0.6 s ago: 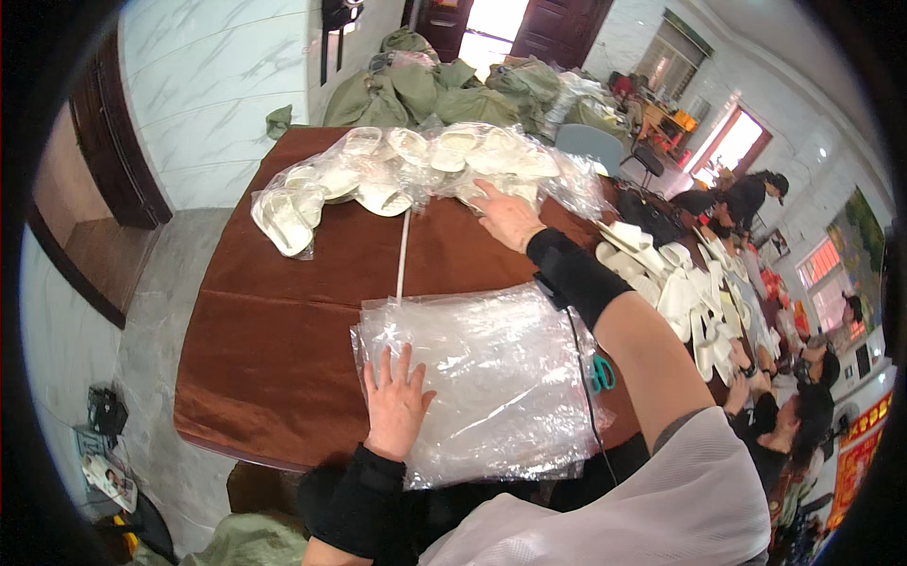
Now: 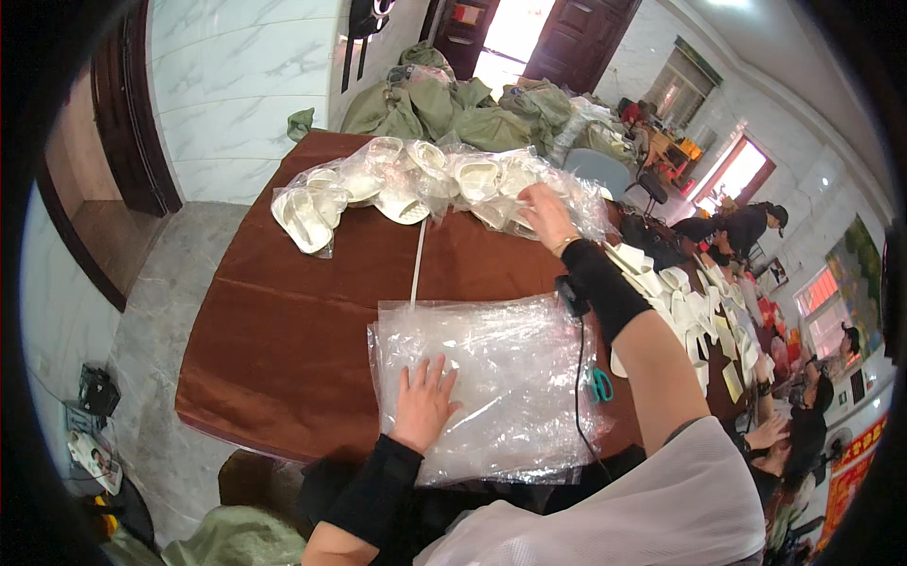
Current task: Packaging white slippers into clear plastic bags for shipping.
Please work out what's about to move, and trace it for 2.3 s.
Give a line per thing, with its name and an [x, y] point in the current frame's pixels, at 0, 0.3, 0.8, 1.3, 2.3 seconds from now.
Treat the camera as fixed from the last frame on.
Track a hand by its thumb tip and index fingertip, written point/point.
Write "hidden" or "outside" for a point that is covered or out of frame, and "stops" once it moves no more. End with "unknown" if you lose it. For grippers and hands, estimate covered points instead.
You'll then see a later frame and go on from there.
pair of white slippers in a clear plastic bag: [507, 209] [521, 248] [507, 253] [512, 410] [489, 405]
left hand: [459, 404]/[453, 370] [475, 422]/[464, 373] [461, 403]/[455, 360] [440, 378]/[441, 345] [427, 369]/[423, 339]
right hand: [523, 210]/[521, 195] [572, 197]/[571, 196] [680, 150]/[660, 137] [629, 406]/[619, 402] [544, 393]/[537, 388]

